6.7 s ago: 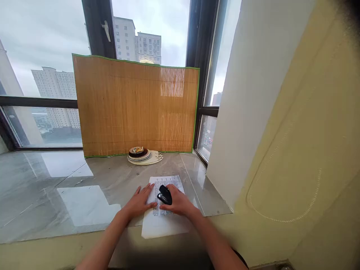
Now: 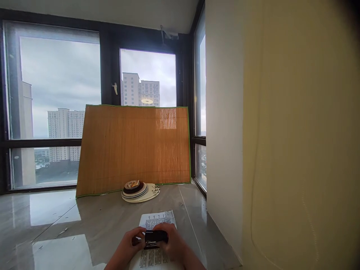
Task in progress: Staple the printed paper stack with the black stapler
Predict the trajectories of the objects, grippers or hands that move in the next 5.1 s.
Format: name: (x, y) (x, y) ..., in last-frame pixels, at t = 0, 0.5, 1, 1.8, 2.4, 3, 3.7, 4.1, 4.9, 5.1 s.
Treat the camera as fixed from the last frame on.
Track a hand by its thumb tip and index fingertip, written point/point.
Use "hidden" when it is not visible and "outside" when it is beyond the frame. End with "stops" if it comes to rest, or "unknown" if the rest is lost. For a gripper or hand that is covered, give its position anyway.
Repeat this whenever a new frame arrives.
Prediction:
black stapler: (155, 238) (156, 238) (162, 230) (156, 239) (192, 217) (190, 220) (187, 227) (183, 227) stops
left hand: (145, 244)/(148, 233) (145, 243)/(147, 241) (147, 235)/(148, 237) (144, 242)/(145, 235) (150, 236)/(151, 240) (168, 234)/(174, 218) (174, 239)/(177, 221) (176, 241)/(177, 217) stops
right hand: (161, 247)/(155, 230) (160, 247)/(155, 229) (163, 228)/(163, 220) (157, 239)/(154, 229) (191, 213)/(189, 208) (187, 217)/(184, 212) (182, 223)/(176, 215) (180, 224)/(172, 217) (180, 225)/(170, 220) (180, 226)/(169, 222)

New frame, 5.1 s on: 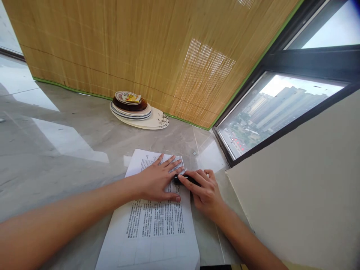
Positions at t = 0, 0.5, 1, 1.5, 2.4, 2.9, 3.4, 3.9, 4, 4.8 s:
black stapler: (187, 180) (197, 180) (205, 164) (165, 195) (154, 196) (154, 196) (154, 196) (161, 175) (171, 152) (166, 156)
left hand: (181, 203)/(186, 168) (179, 201)/(185, 167) (179, 171)/(183, 161) (159, 135)/(159, 145) (144, 122)/(136, 133) (122, 113)/(111, 125) (161, 150)/(154, 156) (160, 160)/(163, 160) (160, 159)/(158, 160) (154, 148)/(155, 149)
right hand: (190, 185)/(177, 177) (197, 184)/(193, 168) (206, 168)/(209, 164) (167, 211)/(168, 199) (153, 153)/(160, 142) (123, 154)/(118, 148) (170, 156)/(163, 153) (171, 185)/(166, 175) (178, 162)/(177, 149) (184, 147)/(181, 151)

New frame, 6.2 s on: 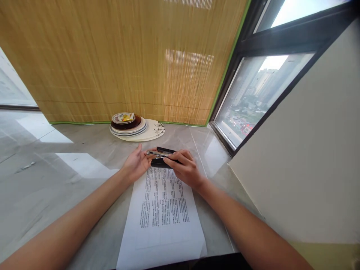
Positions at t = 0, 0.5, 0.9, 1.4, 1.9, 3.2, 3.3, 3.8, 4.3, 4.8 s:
black stapler: (165, 157) (173, 152) (165, 161) (167, 159) (165, 158) (167, 161) (167, 161) (170, 154) (169, 157) (169, 158)
small strip of metal staples: hidden (137, 151) hidden hidden hidden hidden hidden (145, 146) (149, 146) (146, 145)
left hand: (144, 144)/(157, 149) (139, 147)/(144, 143) (147, 145)/(152, 140) (163, 167)/(169, 153) (160, 161)/(163, 152) (138, 149)/(138, 150) (140, 148)/(139, 149) (147, 146)/(143, 145) (148, 146)/(145, 143) (147, 144)/(146, 141)
right hand: (172, 162)/(162, 163) (172, 155)/(172, 149) (164, 163)/(167, 154) (163, 169)/(151, 169) (166, 165)/(160, 160) (188, 146)/(187, 146) (179, 150)/(177, 148) (171, 160)/(170, 150) (169, 162)/(168, 152) (170, 162)/(168, 152)

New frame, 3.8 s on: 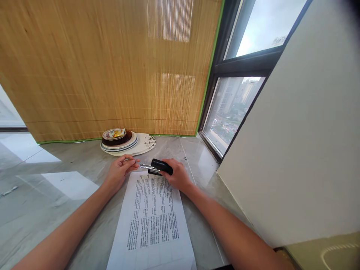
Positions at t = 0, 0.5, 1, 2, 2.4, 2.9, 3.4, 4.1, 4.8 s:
black stapler: (160, 167) (159, 170) (159, 171) (159, 172) (159, 172) (159, 174) (162, 171) (164, 176) (164, 177)
small strip of metal staples: (135, 160) (139, 160) (136, 160) (140, 171) (139, 172) (140, 174) hidden hidden hidden
left hand: (137, 161)/(133, 160) (138, 161)/(135, 158) (136, 159)/(136, 156) (149, 174)/(148, 169) (150, 176)/(148, 171) (151, 179)/(148, 175) (149, 178)/(149, 171) (150, 179)/(151, 174) (150, 180)/(151, 183)
right hand: (161, 173)/(159, 163) (159, 175)/(157, 165) (160, 176)/(158, 165) (160, 177)/(157, 167) (160, 178)/(156, 169) (161, 178)/(156, 171) (162, 176)/(160, 167) (164, 181)/(162, 171) (164, 182)/(161, 171)

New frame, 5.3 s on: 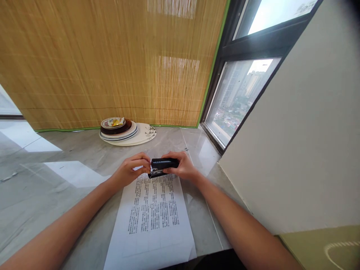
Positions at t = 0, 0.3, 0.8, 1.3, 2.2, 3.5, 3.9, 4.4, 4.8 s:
black stapler: (164, 167) (162, 168) (160, 170) (177, 150) (189, 175) (176, 181) (175, 182) (171, 181) (191, 171)
left hand: (150, 168)/(150, 172) (150, 168)/(147, 172) (151, 168)/(143, 172) (157, 172)/(159, 168) (165, 205)/(178, 189) (165, 209)/(178, 192) (165, 209)/(177, 192) (164, 209)/(176, 193) (161, 209)/(176, 189)
right hand: (163, 171)/(160, 161) (161, 173)/(159, 162) (158, 176)/(157, 165) (173, 154)/(175, 146) (187, 184)/(185, 180) (175, 169)/(180, 176) (175, 170)/(178, 178) (172, 170)/(173, 176) (189, 178)/(189, 172)

